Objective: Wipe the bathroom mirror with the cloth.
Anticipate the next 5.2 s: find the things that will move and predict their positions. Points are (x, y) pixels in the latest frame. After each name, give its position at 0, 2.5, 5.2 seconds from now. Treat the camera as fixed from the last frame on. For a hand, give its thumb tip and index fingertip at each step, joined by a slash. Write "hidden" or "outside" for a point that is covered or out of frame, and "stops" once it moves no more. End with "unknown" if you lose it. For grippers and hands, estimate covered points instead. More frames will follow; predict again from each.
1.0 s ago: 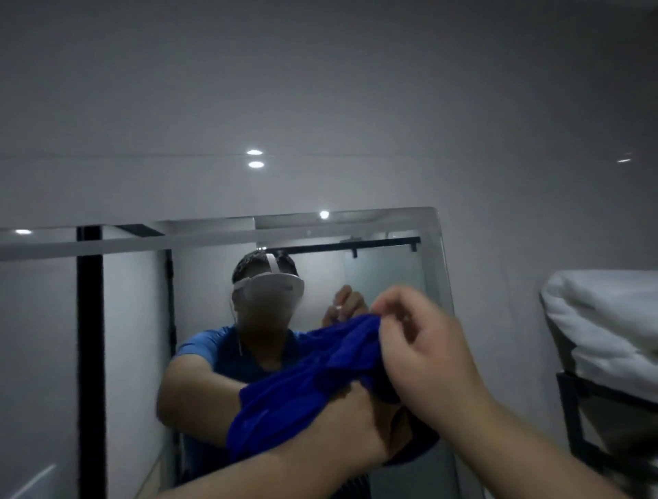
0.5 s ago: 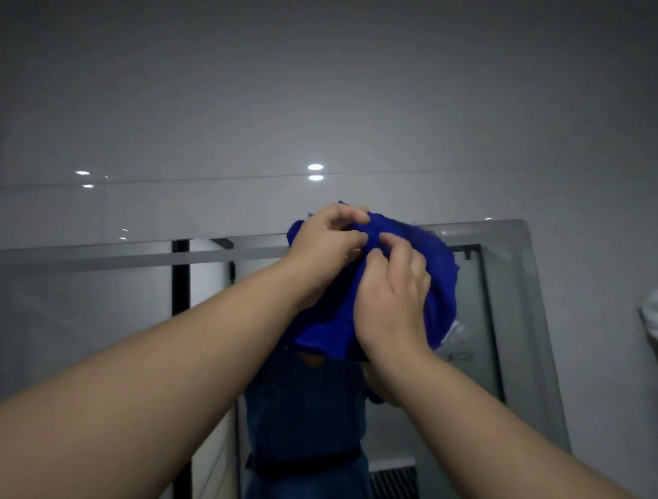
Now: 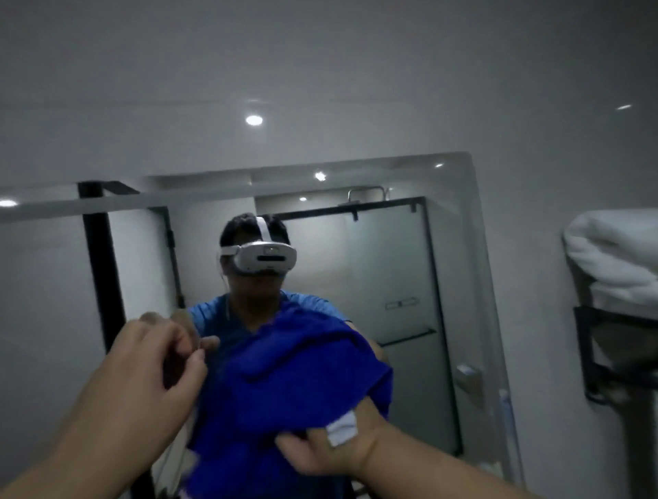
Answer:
blue cloth: (288, 391) (237, 345) outside
left hand: (201, 362)/(188, 361) outside outside
right hand: (280, 430)/(277, 389) (219, 296)/(232, 310) outside

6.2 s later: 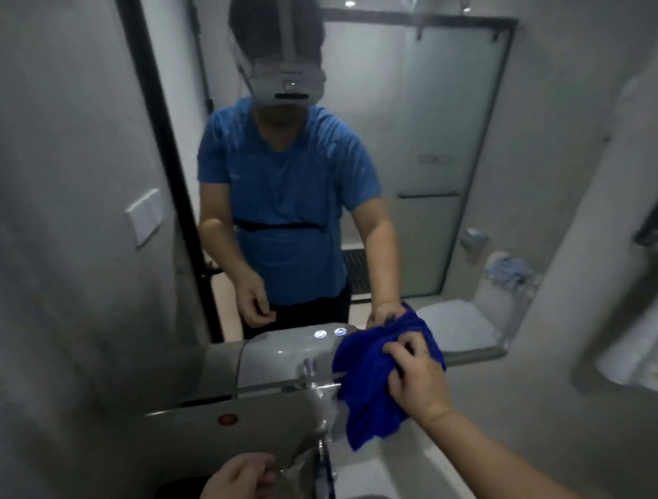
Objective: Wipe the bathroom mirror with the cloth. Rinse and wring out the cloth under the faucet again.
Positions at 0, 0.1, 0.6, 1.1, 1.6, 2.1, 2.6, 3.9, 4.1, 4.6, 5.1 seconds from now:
blue cloth: (378, 376) (433, 350) (438, 284) outside outside outside outside outside outside outside outside
chrome faucet lever: (306, 448) (306, 448) (306, 448) (306, 448) (306, 448) (306, 448) (298, 461) (309, 439) stops
left hand: (268, 472)/(280, 481) (318, 452)/(330, 463) (434, 385)/(435, 365) outside outside unknown
right hand: (390, 375)/(383, 351) (458, 345)/(449, 322) (463, 282)/(472, 261) outside outside outside (297, 490)/(288, 441) outside outside outside outside

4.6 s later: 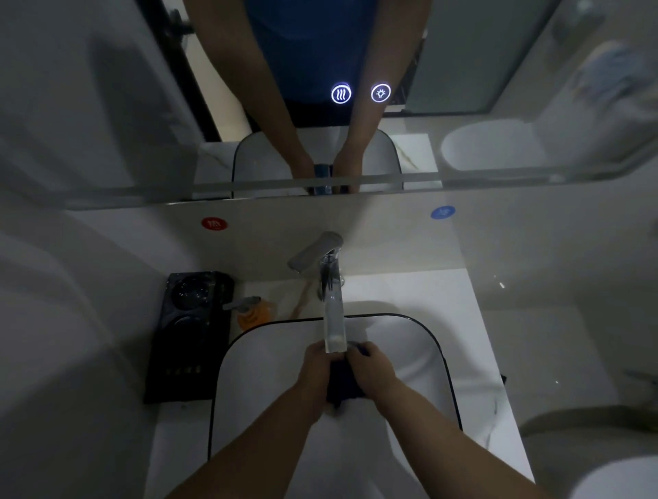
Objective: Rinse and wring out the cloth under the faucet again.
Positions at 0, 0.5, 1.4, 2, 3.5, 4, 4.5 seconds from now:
blue cloth: (344, 379) (334, 380) (340, 375) (306, 404) (337, 464) (341, 454) (338, 423)
left hand: (347, 351)/(351, 357) (332, 347)/(349, 356) (358, 371)/(360, 373) (304, 409)/(307, 389) (374, 464)/(361, 476) (376, 480)/(352, 442) (346, 433)/(337, 413)
right hand: (349, 350)/(349, 354) (344, 342)/(335, 359) (368, 335)/(357, 330) (336, 327)/(317, 319) (350, 457)/(318, 408) (372, 454)/(339, 408) (353, 439)/(352, 416)

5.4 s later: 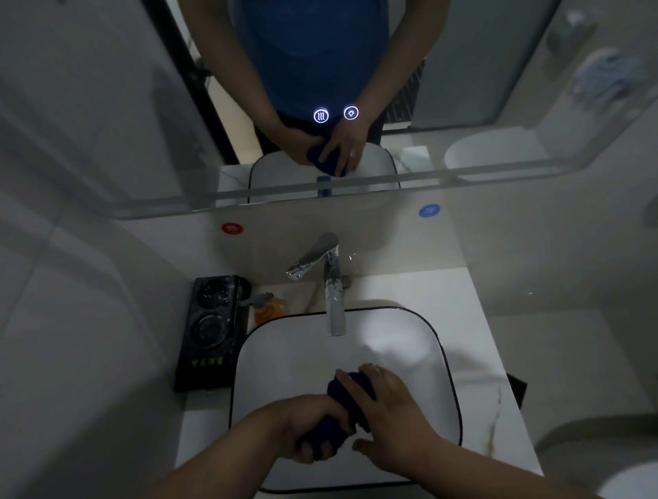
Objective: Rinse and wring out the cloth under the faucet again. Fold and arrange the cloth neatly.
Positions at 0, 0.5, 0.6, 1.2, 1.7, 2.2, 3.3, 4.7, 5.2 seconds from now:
blue cloth: (339, 412) (345, 425) (347, 422) (351, 406) (337, 408) (339, 421) (370, 403) (360, 430) (364, 437)
left hand: (351, 439)/(345, 437) (362, 445)/(352, 443) (371, 446)/(354, 442) (356, 409)/(349, 387) (355, 424)/(345, 426) (348, 442)/(342, 437) (349, 397)/(352, 367) (378, 459)/(360, 424) (324, 442)/(351, 422)
right hand: (354, 448)/(340, 374) (365, 418)/(343, 385) (368, 422)/(346, 387) (362, 423)/(367, 415) (369, 415)/(343, 366) (364, 416)/(322, 381) (364, 430)/(366, 412) (397, 403)/(388, 382) (395, 446)/(381, 431)

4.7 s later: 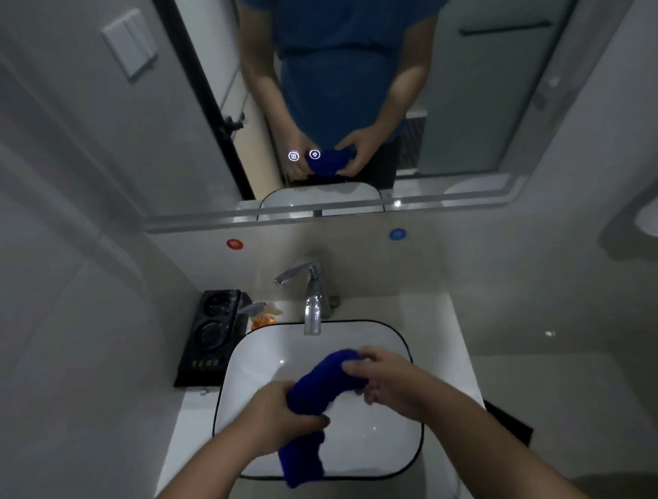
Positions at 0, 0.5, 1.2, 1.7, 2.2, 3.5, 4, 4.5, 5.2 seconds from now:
blue cloth: (314, 401) (300, 382) (245, 437) (253, 487) outside outside (201, 410) (223, 341) (282, 412)
left hand: (326, 427)/(317, 401) (272, 389)/(294, 374) (266, 361)/(283, 370) (246, 347)/(277, 371) (230, 380)/(259, 395) (259, 471)/(292, 353) (100, 227)/(89, 269) outside (138, 276)/(139, 307)
right hand: (341, 374)/(342, 366) (317, 382)/(311, 375) (310, 398)/(320, 368) (312, 373)/(287, 388) (306, 434)/(320, 313) (309, 430)/(227, 455) (325, 422)/(317, 413) (415, 412)/(416, 414) (435, 379)/(429, 379)

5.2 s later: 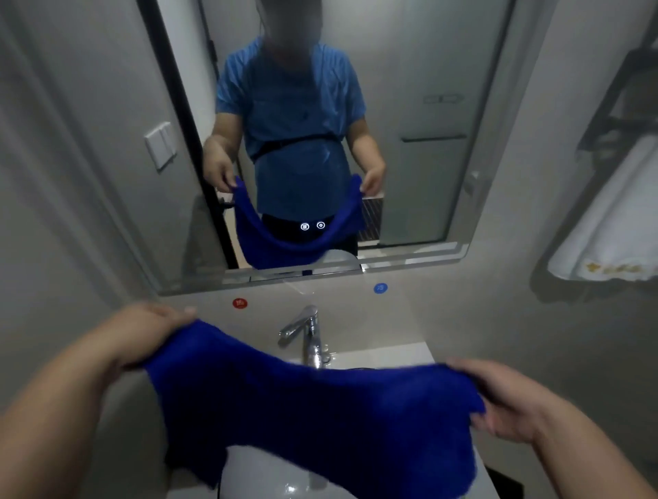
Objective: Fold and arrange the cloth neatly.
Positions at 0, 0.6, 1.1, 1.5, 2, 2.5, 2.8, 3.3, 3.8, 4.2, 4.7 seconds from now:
blue cloth: (324, 417) (355, 405) (298, 415) (317, 371) (361, 410) (346, 396) (322, 412) (341, 447) (334, 425) (304, 380) (341, 407)
left hand: (203, 315)/(201, 341) (353, 385)/(364, 354) (305, 328)/(337, 341) (220, 300)/(252, 300) (269, 381)/(278, 376) (344, 360)/(342, 345) (313, 384)/(336, 362) (350, 421)/(354, 386) (351, 350)/(346, 354) (229, 278)/(225, 319) (252, 346)/(253, 374)
right hand: (435, 375)/(429, 384) (372, 376)/(342, 388) (338, 431)/(331, 417) (401, 392)/(405, 399) (410, 340)/(411, 346) (385, 376)/(355, 356) (355, 372)/(335, 360) (327, 378)/(322, 381) (338, 490)/(334, 464) (425, 425)/(419, 425) (440, 356)/(425, 370)

